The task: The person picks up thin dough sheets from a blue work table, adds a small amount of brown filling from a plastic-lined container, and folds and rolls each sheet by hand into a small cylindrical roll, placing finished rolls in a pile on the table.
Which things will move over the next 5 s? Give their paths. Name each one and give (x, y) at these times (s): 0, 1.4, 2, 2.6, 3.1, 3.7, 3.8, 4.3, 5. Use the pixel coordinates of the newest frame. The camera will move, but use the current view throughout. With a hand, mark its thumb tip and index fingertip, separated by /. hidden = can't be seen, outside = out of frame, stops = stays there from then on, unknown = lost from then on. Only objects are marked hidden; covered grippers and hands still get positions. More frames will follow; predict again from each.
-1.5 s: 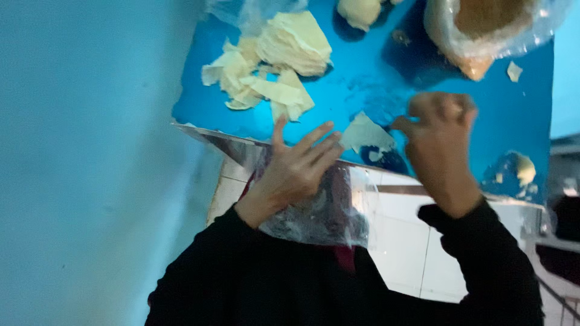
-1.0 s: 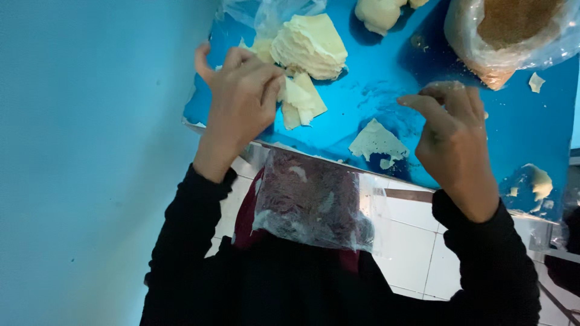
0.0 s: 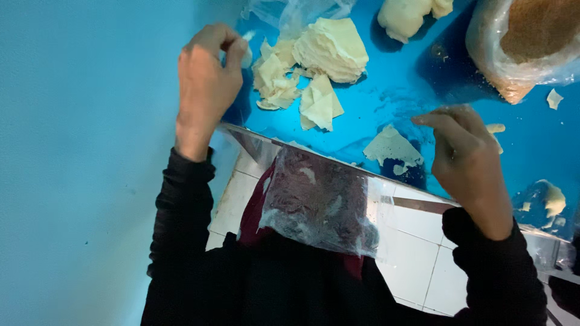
thin triangular dough sheet with a torn edge: (392, 148) (391, 155) (398, 158) (379, 169) (393, 159) (389, 156) (391, 157) (400, 157) (402, 154)
small scrap of dough sheet: (246, 50) (427, 167) (424, 167) (419, 166) (415, 166) (406, 166) (406, 166) (412, 166) hidden
left hand: (239, 42)/(237, 44) (395, 166)/(414, 158) (396, 179)/(417, 163) (377, 183)/(407, 163) (385, 173)/(385, 164) (382, 171)/(382, 157) (381, 171)/(381, 159) (387, 176)/(388, 165) (396, 171)/(390, 163)
right hand: (435, 131)/(417, 119) (443, 172)/(469, 135) (504, 186)/(549, 158) (383, 94)/(364, 33) (447, 164)/(458, 132) (430, 148)/(451, 108) (428, 153)/(454, 111) (439, 152)/(468, 115) (433, 153)/(453, 115)

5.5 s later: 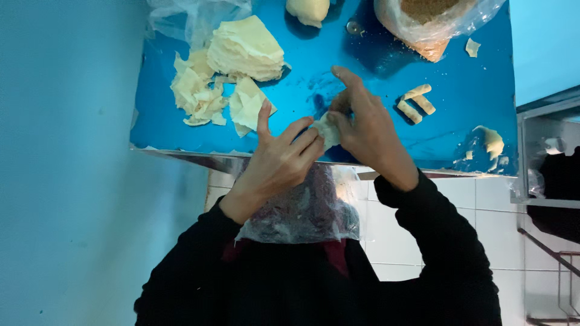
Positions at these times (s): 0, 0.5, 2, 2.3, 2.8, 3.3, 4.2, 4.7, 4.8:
thin triangular dough sheet with a torn edge: (327, 131) (330, 128) (329, 123) (329, 123) (328, 126) (341, 129) (335, 119) (333, 119) (331, 117)
left hand: (323, 150)/(318, 143) (323, 148)/(316, 142) (310, 131)/(304, 123) (316, 135)/(309, 136) (317, 137)/(306, 136) (321, 139)/(320, 134) (325, 136)/(329, 133) (322, 134)/(327, 122) (327, 138)/(328, 133)
right hand: (334, 115)/(337, 68) (337, 114)/(338, 69) (444, 0)/outside (339, 127)/(345, 104) (340, 130)/(338, 108) (364, 129)/(361, 99) (348, 144)/(343, 101) (339, 127)/(323, 79) (341, 126)/(331, 88)

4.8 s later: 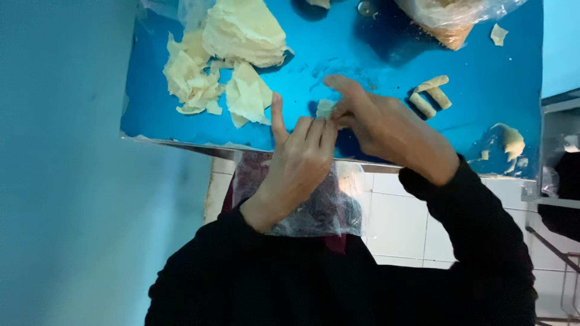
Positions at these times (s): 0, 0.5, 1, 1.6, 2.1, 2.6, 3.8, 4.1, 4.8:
thin triangular dough sheet with a torn edge: (328, 112) (334, 121) (332, 123) (325, 112) (414, 96) hidden hidden hidden hidden
folded bunch of pale dough sheets: (246, 30) (246, 30) (246, 30) (246, 30) (246, 30) (246, 30) (233, 52) (319, 53) (388, 29)
left hand: (325, 134)/(327, 128) (321, 116)/(323, 121) (320, 122)/(317, 125) (328, 145)/(314, 104) (284, 126)/(263, 90) (240, 104)/(227, 75) (209, 54)/(222, 22) (268, 83)/(265, 36) (271, 105)/(265, 80)
right hand: (340, 122)/(329, 79) (336, 120)/(322, 67) (345, 123)/(335, 85) (361, 137)/(338, 105) (411, 99)/(401, 78) (397, 78)/(396, 41) (262, 76)/(271, 13) (335, 66)/outside (408, 48)/(409, 20)

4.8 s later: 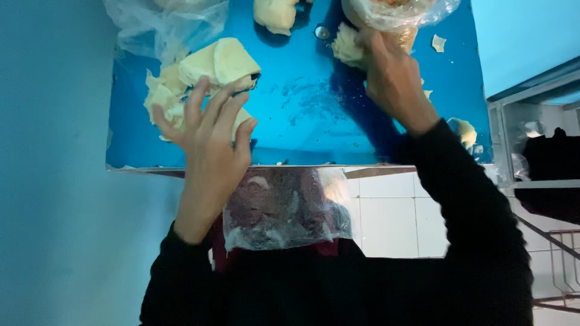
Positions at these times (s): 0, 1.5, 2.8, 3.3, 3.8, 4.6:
folded bunch of pale dough sheets: (350, 45) (325, 147) (356, 63) (286, 199) (287, 187) (286, 188)
left hand: (256, 119)/(249, 98) (275, 266)/(288, 254) (210, 173)/(204, 147) (211, 183)/(211, 165) (274, 199)/(277, 185) (278, 198)/(277, 187)
right hand: (368, 60)/(365, 36) (351, 148)/(348, 135) (348, 67)/(364, 25) (305, 200)/(286, 170) (298, 193)/(321, 148) (309, 189)/(324, 157)

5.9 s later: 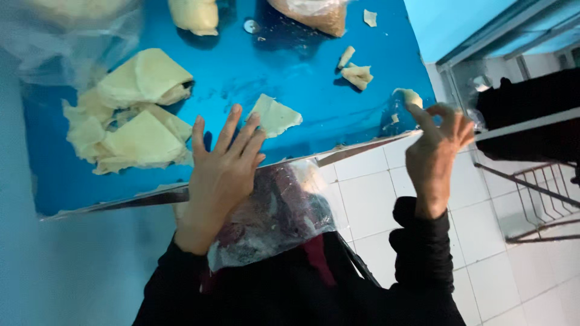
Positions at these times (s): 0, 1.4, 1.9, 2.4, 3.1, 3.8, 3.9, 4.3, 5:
thin triangular dough sheet: (274, 117) (265, 115) (268, 108) (262, 110) (259, 113) (269, 113) (268, 113) (267, 114) (261, 114)
left hand: (263, 154)/(261, 135) (261, 152)/(256, 128) (261, 148)/(257, 122) (244, 137)/(235, 114) (251, 125)/(243, 120) (251, 123)/(244, 114) (250, 124)/(244, 113) (257, 122)/(255, 113) (242, 126)/(240, 108)
right hand: (430, 134)/(408, 110) (311, 112)/(281, 107) unknown

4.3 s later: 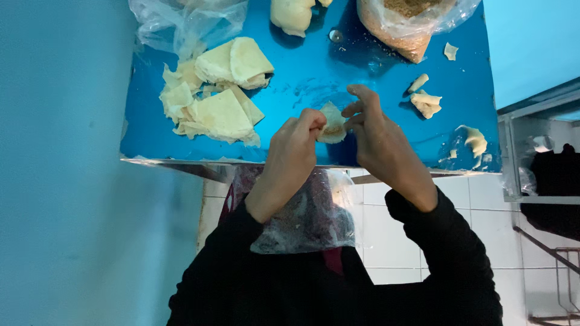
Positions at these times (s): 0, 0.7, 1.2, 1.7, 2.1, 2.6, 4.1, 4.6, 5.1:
thin triangular dough sheet: (332, 124) (326, 123) (328, 124) (328, 124) (329, 123) (331, 116) (338, 118) (333, 113) (331, 107)
left hand: (319, 129)/(320, 120) (304, 129)/(308, 113) (309, 128)/(317, 115) (316, 120)/(314, 120) (316, 134)/(323, 128) (318, 122)/(320, 125) (323, 119)/(324, 115) (321, 124)/(322, 126) (337, 126)/(324, 90)
right hand: (355, 127)/(353, 88) (332, 131)/(329, 95) (332, 131)/(329, 94) (332, 131)/(330, 97) (336, 128)/(335, 93) (340, 135)/(329, 89) (342, 122)/(344, 82) (345, 123)/(347, 79) (352, 126)/(337, 89)

